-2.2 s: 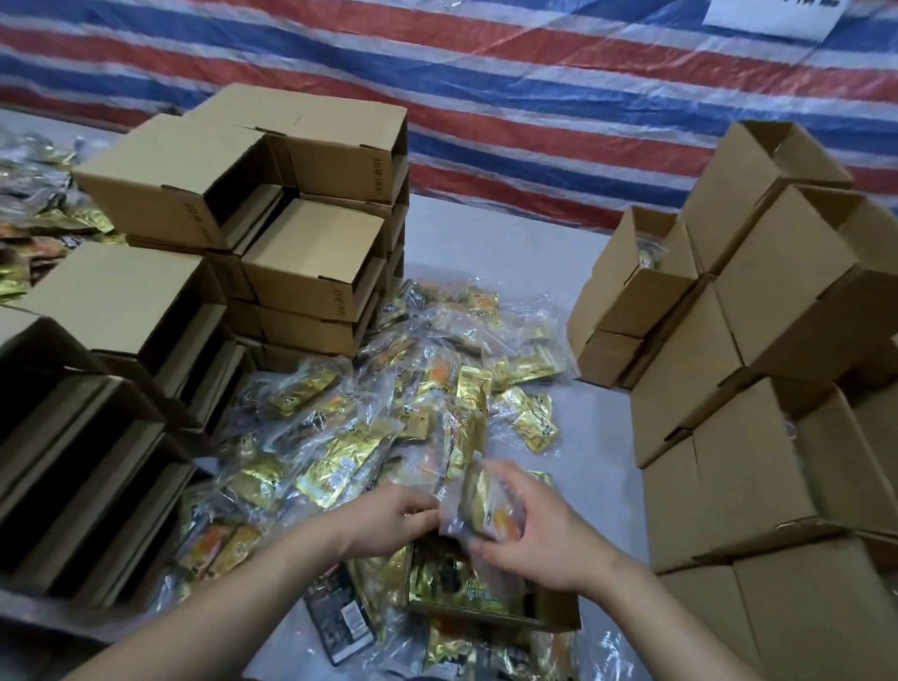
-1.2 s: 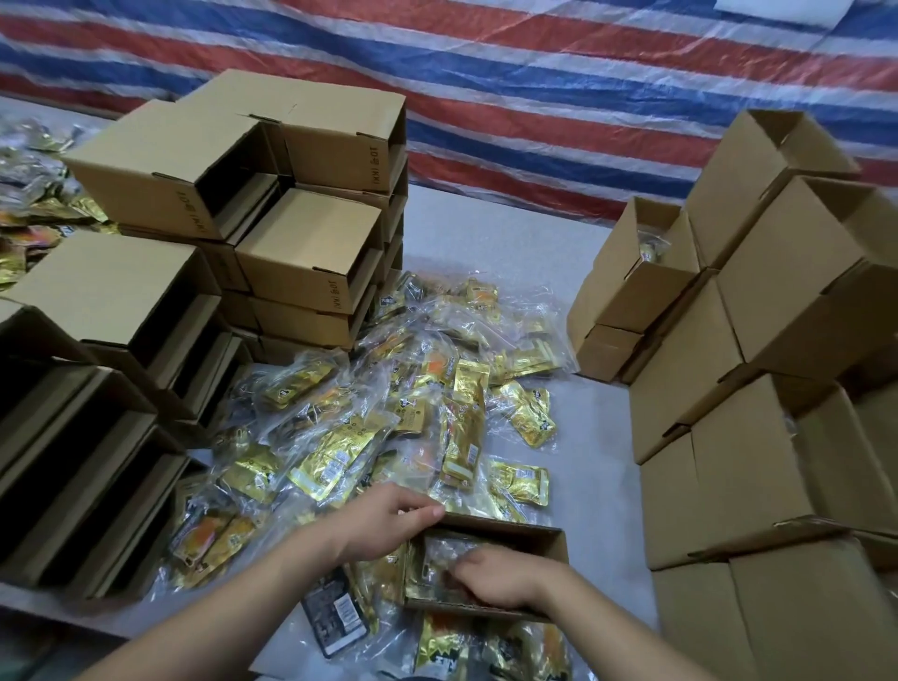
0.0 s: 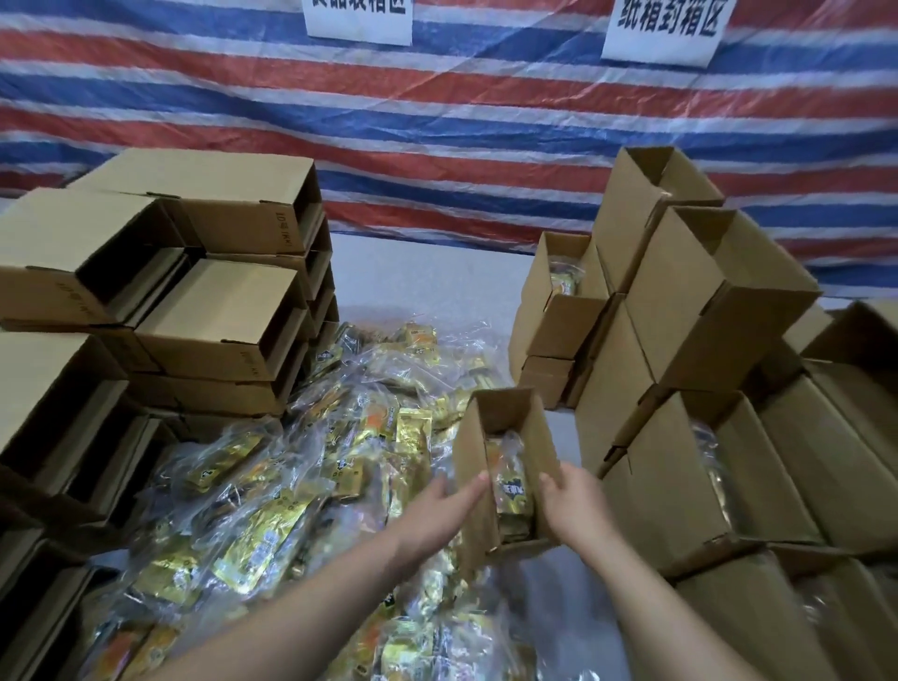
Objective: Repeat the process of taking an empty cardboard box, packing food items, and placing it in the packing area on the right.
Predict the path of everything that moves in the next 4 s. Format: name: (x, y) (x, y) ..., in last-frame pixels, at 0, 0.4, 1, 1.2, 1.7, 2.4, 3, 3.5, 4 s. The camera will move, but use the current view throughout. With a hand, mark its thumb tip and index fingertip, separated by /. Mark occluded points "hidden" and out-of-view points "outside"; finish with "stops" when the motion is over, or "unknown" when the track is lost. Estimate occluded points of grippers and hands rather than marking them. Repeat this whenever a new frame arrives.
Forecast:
small open cardboard box: (505, 475) (547, 439) (550, 428) (550, 428) (562, 415) (554, 427) stops
clear bag of gold snack packets: (508, 482) (548, 440) (550, 425) (551, 426) (566, 424) stops
small open cardboard box: (220, 317) (220, 317) (220, 317) (220, 317) (220, 317) (220, 317) (219, 315) (300, 339) (395, 522)
left hand: (485, 465)/(446, 460) (530, 441)/(541, 451) (542, 420)/(543, 427) (541, 418)/(537, 427) (413, 412)/(412, 417) (295, 508)/(257, 456) (283, 333)/(251, 282) (238, 307)/(263, 289) (347, 444)/(371, 448)
right hand: (542, 472)/(542, 487) (576, 450)/(578, 441) (571, 442)/(581, 419) (572, 443)/(592, 419) (514, 420)/(511, 408) (404, 468)/(399, 462) (364, 456)/(362, 448) (374, 341)/(390, 306) (428, 468)/(438, 474)

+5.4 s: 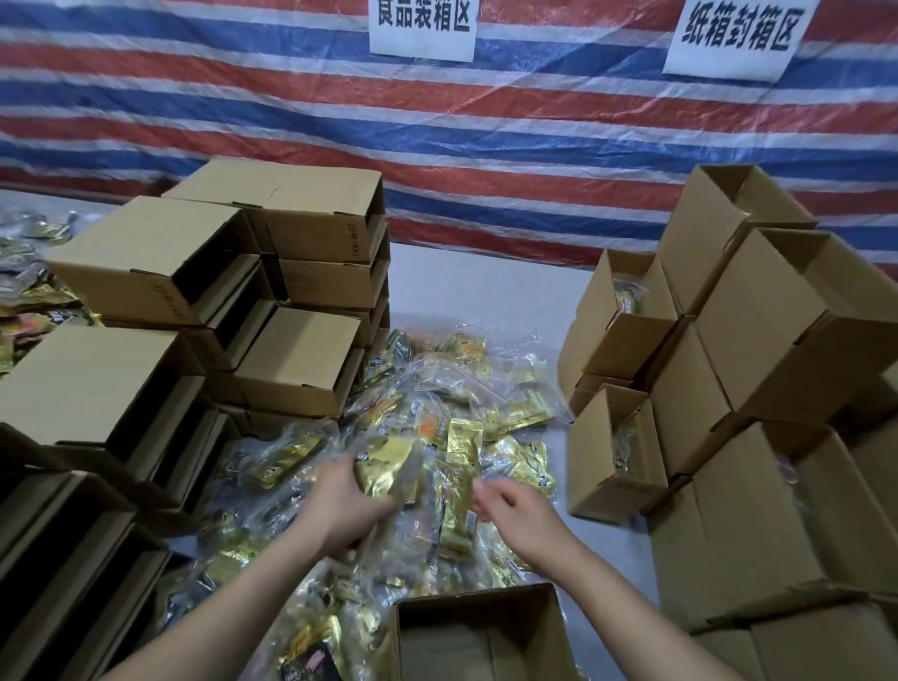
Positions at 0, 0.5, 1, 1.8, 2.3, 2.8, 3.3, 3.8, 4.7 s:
clear bag of gold snack packets: (386, 470) (487, 399) (534, 428) (445, 635) (446, 653) (430, 655) (465, 657) stops
clear bag of gold snack packets: (456, 511) (456, 511) (456, 511) (456, 511) (456, 511) (456, 511) (456, 511) (461, 522) (481, 497)
left hand: (393, 506)/(380, 475) (491, 378)/(505, 365) (485, 450)/(480, 428) (427, 566)/(432, 594) (431, 584)/(438, 594) (431, 586)/(440, 602) (433, 585)/(448, 593) (469, 498)/(445, 470) (477, 521)/(468, 503)
right hand: (469, 476)/(468, 510) (496, 372)/(447, 380) (526, 409)/(497, 417) (467, 663)/(455, 624) (456, 674)/outside (440, 635)/(442, 638) (488, 541)/(502, 572) (522, 495)/(514, 514) (538, 498)/(532, 520)

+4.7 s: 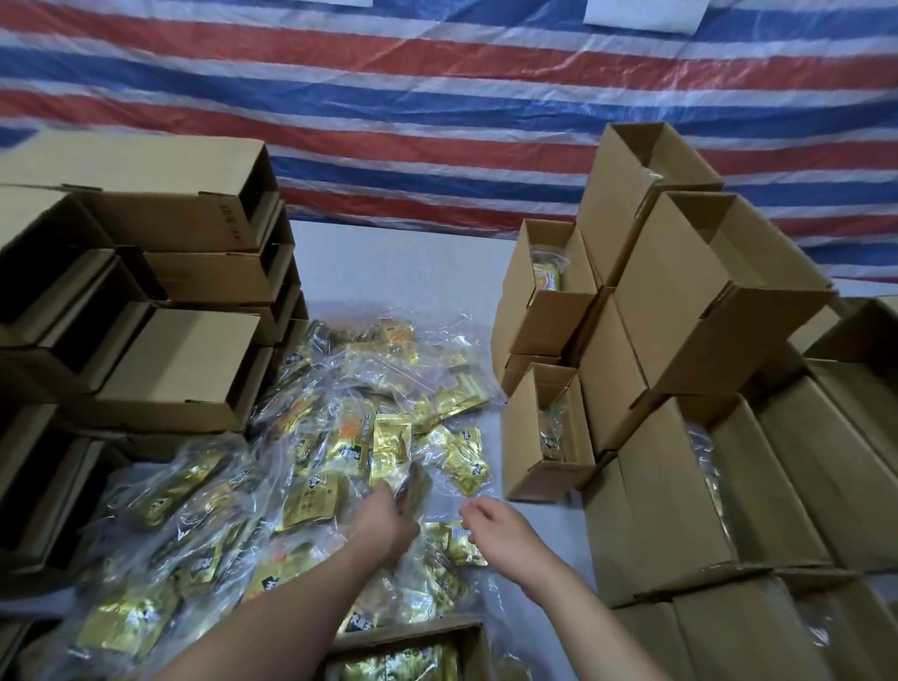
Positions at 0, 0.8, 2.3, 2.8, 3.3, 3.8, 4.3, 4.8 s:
small open cardboard box: (410, 654) (410, 654) outside outside outside (430, 626) (543, 427) (596, 381)
clear bag of gold snack packets: (410, 498) (428, 432) outside outside outside (430, 617) (534, 420) (582, 376)
left hand: (406, 526)/(395, 507) (344, 398)/(372, 387) (344, 638)/(356, 650) (347, 632)/(359, 649) (357, 621)/(354, 653) (348, 526)/(349, 505) (534, 425)/(503, 407) (557, 375)/(549, 378)
right hand: (461, 501)/(457, 523) (399, 409)/(413, 389) outside (403, 658)/outside (450, 646)/(451, 665) (485, 573)/(486, 594) (585, 436)/(582, 421) (610, 394)/(599, 430)

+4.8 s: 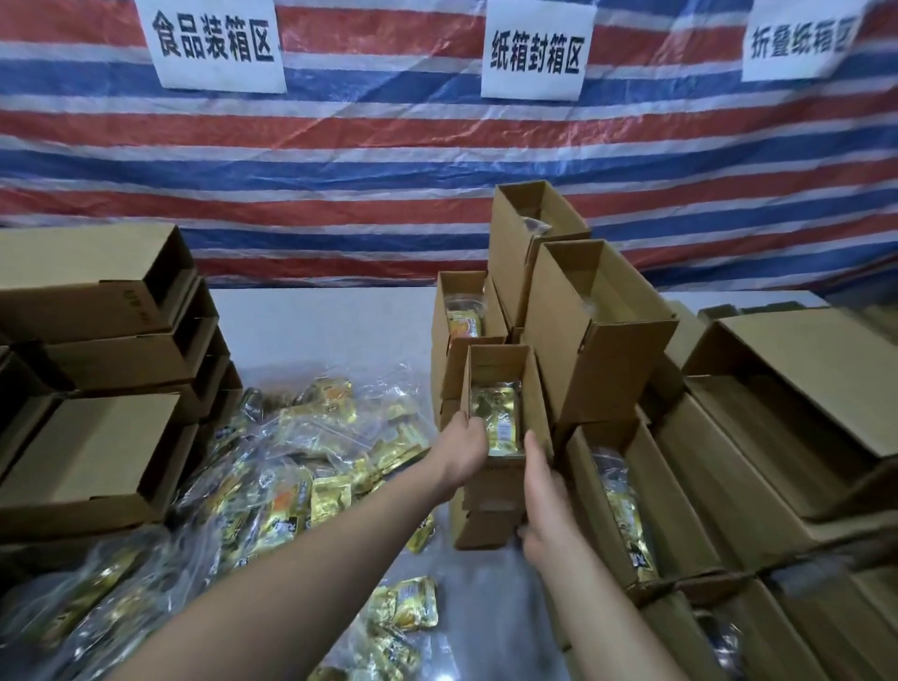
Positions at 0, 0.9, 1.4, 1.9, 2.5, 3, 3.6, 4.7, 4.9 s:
small open cardboard box: outside outside outside outside outside outside (269, 666) outside outside
clear bag of gold snack packets: (243, 585) (243, 585) (243, 585) (243, 585) hidden hidden hidden (255, 591) (269, 576)
left hand: (472, 419)/(470, 421) (495, 407)/(478, 414) (460, 404)/(446, 418) (206, 447)/(224, 449) outside outside (237, 586)/(230, 590) (253, 606)/(264, 583) (243, 606)/(273, 530)
right hand: (523, 431)/(526, 465) (536, 425)/(537, 458) (495, 462)/(492, 481) (274, 451)/(265, 459) outside outside (364, 570)/(345, 575) outside outside/(326, 669)

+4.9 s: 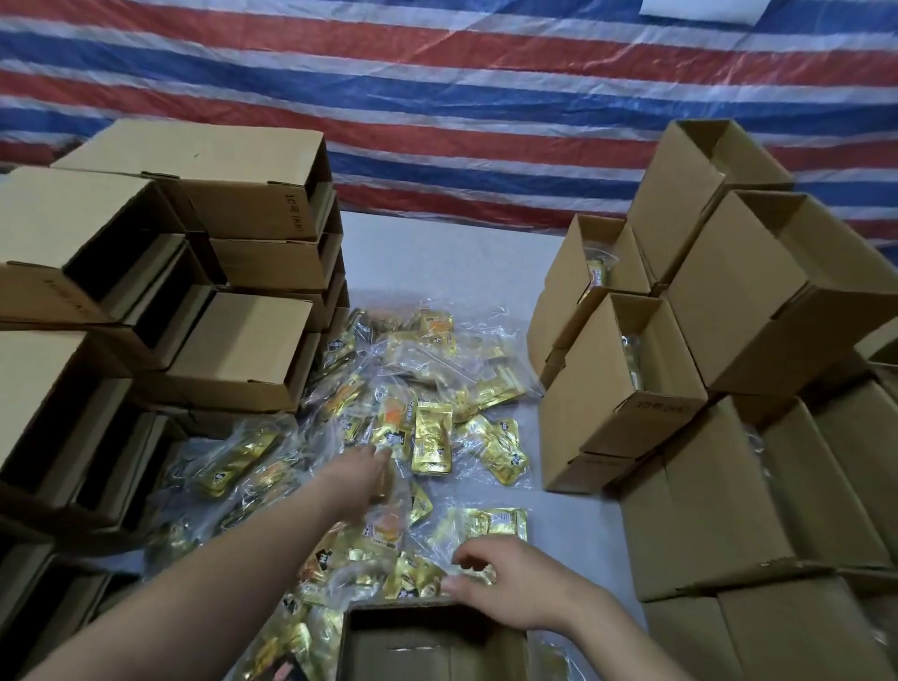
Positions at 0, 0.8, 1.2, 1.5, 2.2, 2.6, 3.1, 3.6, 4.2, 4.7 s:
small open cardboard box: (435, 644) (435, 620) (435, 620) (435, 620) (429, 644) (443, 653) (436, 679) outside outside (371, 675)
clear bag of gold snack packets: (376, 477) (415, 428) (503, 403) (513, 449) (386, 652) (394, 645) (406, 654) (386, 664) (422, 675) (422, 675)
clear bag of gold snack packets: (236, 459) (236, 459) (236, 459) (236, 459) (236, 459) (236, 459) (236, 459) (236, 459) (236, 459) (260, 447)
left hand: (364, 497)/(389, 439) (428, 422)/(417, 389) (525, 358)/(506, 328) (420, 514)/(423, 476) (385, 572)/(372, 605) (390, 584)/(394, 598) (384, 587)/(389, 601) (390, 595)/(393, 614) (386, 597)/(399, 607) (274, 459)/(274, 454)
right hand: (441, 579)/(448, 564) (438, 451)/(457, 394) (473, 406)/(470, 355) (498, 459)/(477, 416) (405, 667)/(407, 664) (412, 669)/(392, 621) (412, 677)/(438, 670) (401, 652)/(405, 655) (443, 561)/(469, 597) (451, 514)/(466, 553)

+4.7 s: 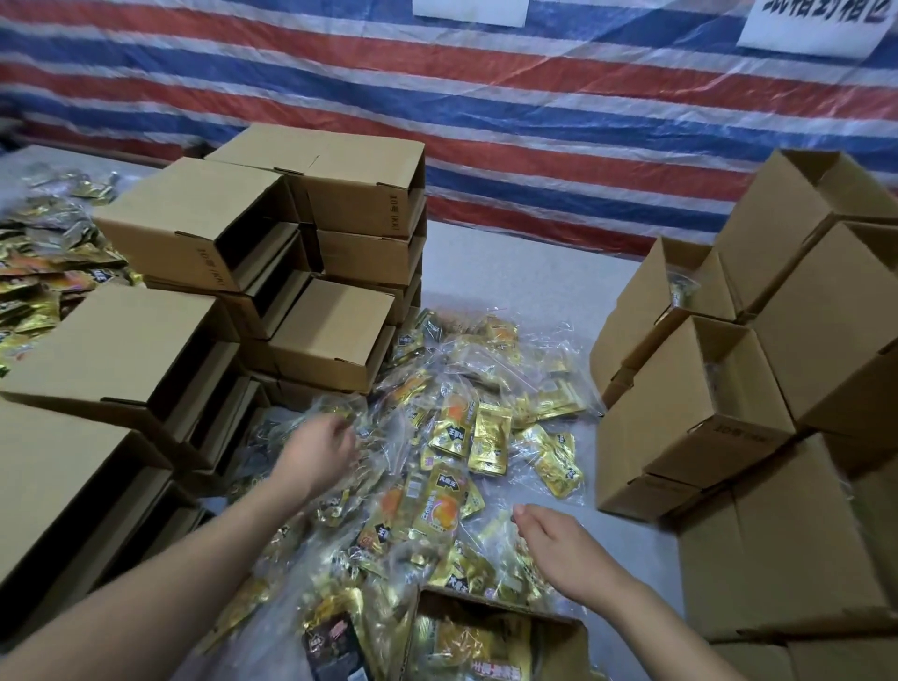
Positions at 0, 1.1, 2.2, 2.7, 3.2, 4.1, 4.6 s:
small open cardboard box: (498, 639) (498, 639) (490, 658) (496, 647) (493, 656) (494, 651) (565, 608)
clear bag of gold snack packets: (334, 421) (421, 387) (495, 537) (454, 634) (459, 642) (480, 650) (541, 588)
left hand: (353, 431)/(352, 426) (428, 415)/(399, 410) (434, 579)/(445, 578) (445, 572)/(451, 574) (445, 574)/(450, 571) (443, 571)/(451, 587) (508, 501)/(493, 480)
right hand: (514, 505)/(524, 546) (461, 395)/(449, 394) (528, 588)/(474, 522) outside/(448, 601) (464, 659)/(480, 654) (501, 608)/(493, 578) (597, 571)/(591, 569)

